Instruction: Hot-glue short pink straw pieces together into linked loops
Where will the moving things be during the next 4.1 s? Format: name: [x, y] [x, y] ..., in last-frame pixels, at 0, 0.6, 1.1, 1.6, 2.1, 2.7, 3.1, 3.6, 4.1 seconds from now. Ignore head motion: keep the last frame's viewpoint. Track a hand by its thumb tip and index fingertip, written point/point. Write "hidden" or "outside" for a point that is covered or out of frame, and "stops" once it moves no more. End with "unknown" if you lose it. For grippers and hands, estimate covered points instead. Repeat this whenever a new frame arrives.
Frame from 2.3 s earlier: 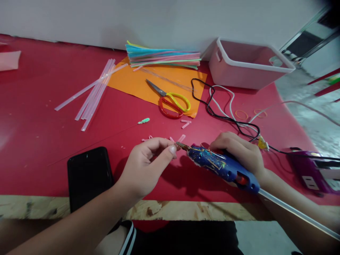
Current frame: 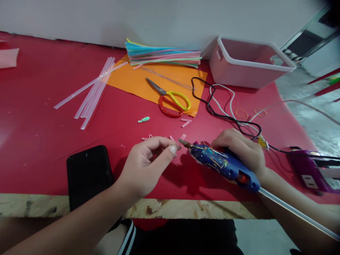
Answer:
blue hot glue gun: [224, 164] [223, 165] [232, 151] [240, 138] [223, 162] stops

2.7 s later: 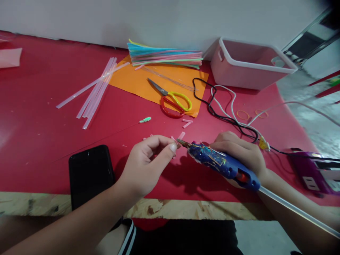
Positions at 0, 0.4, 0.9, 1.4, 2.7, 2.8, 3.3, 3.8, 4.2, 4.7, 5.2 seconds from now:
blue hot glue gun: [224, 164] [223, 164] [223, 165] [223, 163] [224, 160] [225, 160] [237, 153] [223, 163] stops
right hand: [214, 166]/[207, 153] [213, 168]/[207, 153] [214, 169]/[207, 153] [214, 164]/[208, 151] [213, 158]/[209, 149] [213, 159]/[210, 149] [220, 154]/[218, 147] [218, 167]/[209, 152] [216, 164]/[209, 152] stops

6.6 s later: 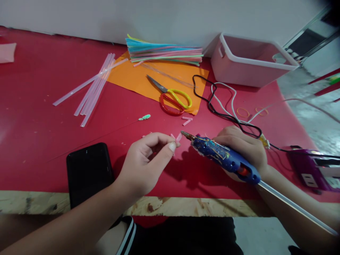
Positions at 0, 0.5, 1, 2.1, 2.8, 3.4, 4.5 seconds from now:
blue hot glue gun: [226, 157] [239, 159] [232, 171] [234, 171] [232, 170] [233, 169] [238, 163]
short pink straw piece: [179, 137] [179, 136] [185, 143] [191, 146] [189, 144] [190, 143] [187, 145]
left hand: [174, 144]/[175, 150] [170, 145]/[174, 147] [172, 146]/[181, 149] [178, 150]/[183, 155] [179, 150]/[183, 153] [179, 151]/[184, 153] [177, 151]/[181, 156]
right hand: [216, 156]/[211, 147] [222, 154]/[217, 148] [219, 162]/[208, 156] [221, 161]/[209, 156] [219, 162]/[207, 157] [220, 160]/[209, 155] [224, 156]/[214, 150]

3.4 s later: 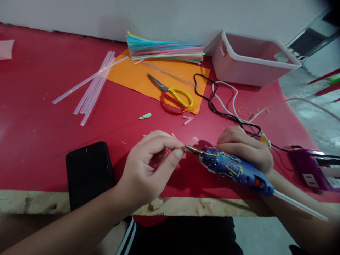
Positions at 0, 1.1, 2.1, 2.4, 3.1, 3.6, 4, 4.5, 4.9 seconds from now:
blue hot glue gun: [235, 169] [241, 163] [234, 169] [236, 168] [240, 164] [236, 171] [236, 169] [238, 164] [243, 169]
right hand: [222, 160]/[211, 155] [226, 156]/[216, 149] [221, 160]/[210, 155] [221, 159]/[209, 154] [224, 156]/[215, 150] [223, 162]/[211, 157] [222, 159]/[211, 154] [223, 156]/[214, 151] [224, 158]/[215, 152]

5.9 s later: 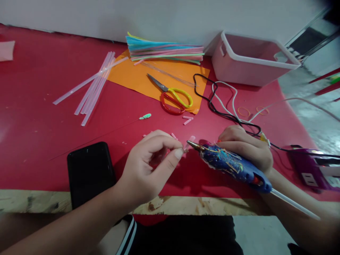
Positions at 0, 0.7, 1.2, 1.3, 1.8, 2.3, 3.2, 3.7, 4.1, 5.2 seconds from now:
blue hot glue gun: [235, 166] [237, 164] [242, 170] [243, 171] [234, 169] [213, 139] [200, 146] [200, 146] [200, 146] [236, 164]
short pink straw piece: [189, 142] [187, 145] [189, 143] [190, 143] [191, 143] [187, 139] [200, 164] [200, 163] [201, 171] [180, 132]
left hand: [179, 150]/[183, 156] [180, 151]/[183, 156] [179, 150]/[183, 156] [180, 150]/[184, 155] [180, 150]/[184, 155] [178, 148]/[181, 153] [190, 167]/[192, 170] [186, 158]/[192, 162] [198, 175]/[192, 183] [176, 140]/[177, 143]

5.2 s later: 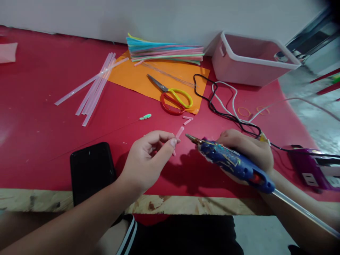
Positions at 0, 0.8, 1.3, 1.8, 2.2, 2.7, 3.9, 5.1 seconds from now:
blue hot glue gun: [235, 164] [227, 164] [228, 164] [228, 163] [229, 163] [229, 163] [229, 160] [230, 158]
short pink straw piece: [180, 132] [185, 137] [185, 137] [185, 137] [185, 138] stops
left hand: [176, 140]/[177, 143] [182, 146]/[181, 151] [181, 146]/[180, 152] [180, 146]/[181, 152] [180, 147]/[181, 152] [181, 146]/[180, 152] [180, 147]/[180, 154] [178, 147]/[179, 154]
right hand: [217, 155]/[215, 148] [217, 160]/[210, 152] [219, 159]/[210, 151] [216, 158]/[209, 151] [217, 158]/[209, 151] [218, 160]/[210, 151] [217, 157]/[211, 149] [215, 153]/[212, 147]

